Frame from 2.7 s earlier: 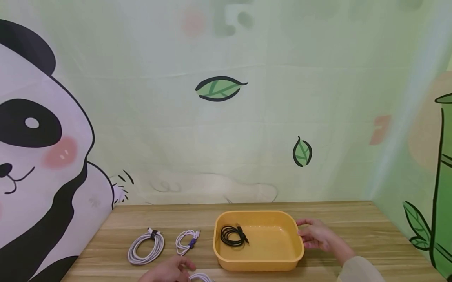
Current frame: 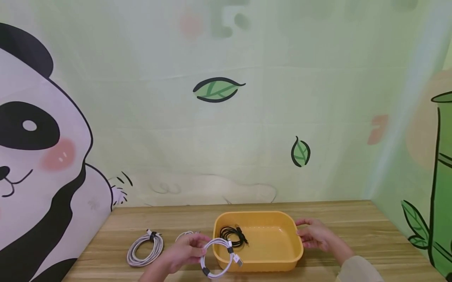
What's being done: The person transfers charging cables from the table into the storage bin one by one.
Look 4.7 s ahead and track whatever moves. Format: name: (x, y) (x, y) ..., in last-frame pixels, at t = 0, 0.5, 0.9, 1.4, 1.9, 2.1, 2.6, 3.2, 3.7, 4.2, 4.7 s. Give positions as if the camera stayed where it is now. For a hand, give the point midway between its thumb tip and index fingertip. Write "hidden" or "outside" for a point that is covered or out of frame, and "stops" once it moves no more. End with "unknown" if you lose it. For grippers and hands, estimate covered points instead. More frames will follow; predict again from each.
white coiled cable with two black straps: (217, 258) (226, 249) (233, 244) (241, 239) (247, 236) (249, 236) (253, 235) (255, 233) (256, 233) (257, 234) (257, 237)
left hand: (209, 238) (216, 231) (222, 227) (229, 222) (235, 221) (237, 222) (240, 221) (243, 220) (244, 219) (245, 221) (246, 223)

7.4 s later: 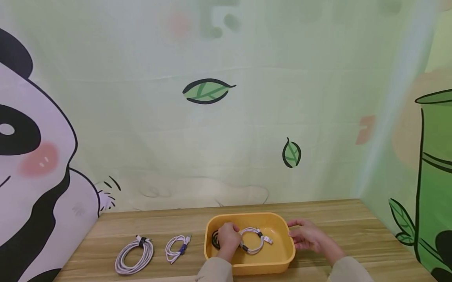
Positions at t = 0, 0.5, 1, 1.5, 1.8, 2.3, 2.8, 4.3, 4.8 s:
left hand: (235, 227) (235, 228) (236, 226) (235, 220) (233, 217) (229, 211) (222, 210) (199, 218) (193, 224)

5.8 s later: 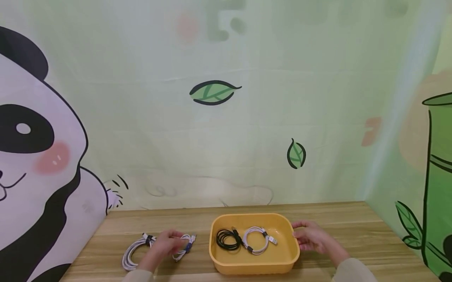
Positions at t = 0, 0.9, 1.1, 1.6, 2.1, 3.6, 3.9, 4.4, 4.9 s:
small white coiled cable with blue strap: (183, 247) (183, 246) (183, 246) (183, 246) (184, 246) (187, 245) (186, 244) (185, 242) (187, 237)
left hand: (185, 232) (178, 236) (178, 236) (178, 238) (178, 239) (181, 234) (180, 233) (180, 231) (181, 227)

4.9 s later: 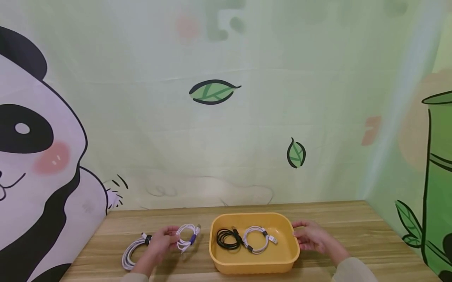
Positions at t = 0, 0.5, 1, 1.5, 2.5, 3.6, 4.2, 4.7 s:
small white coiled cable with blue strap: (187, 237) (189, 232) (195, 228) (202, 230) (219, 235) (231, 242) (234, 248) (235, 253)
left hand: (181, 226) (184, 221) (188, 218) (195, 219) (211, 222) (225, 228) (227, 233) (228, 237)

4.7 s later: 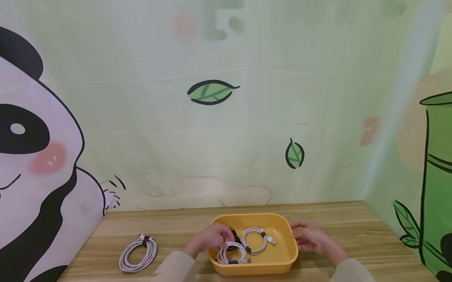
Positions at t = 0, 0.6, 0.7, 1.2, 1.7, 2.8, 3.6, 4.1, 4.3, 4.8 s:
left hand: (226, 238) (227, 241) (227, 242) (226, 243) (227, 242) (226, 237) (225, 229) (219, 227) (215, 228) (205, 230)

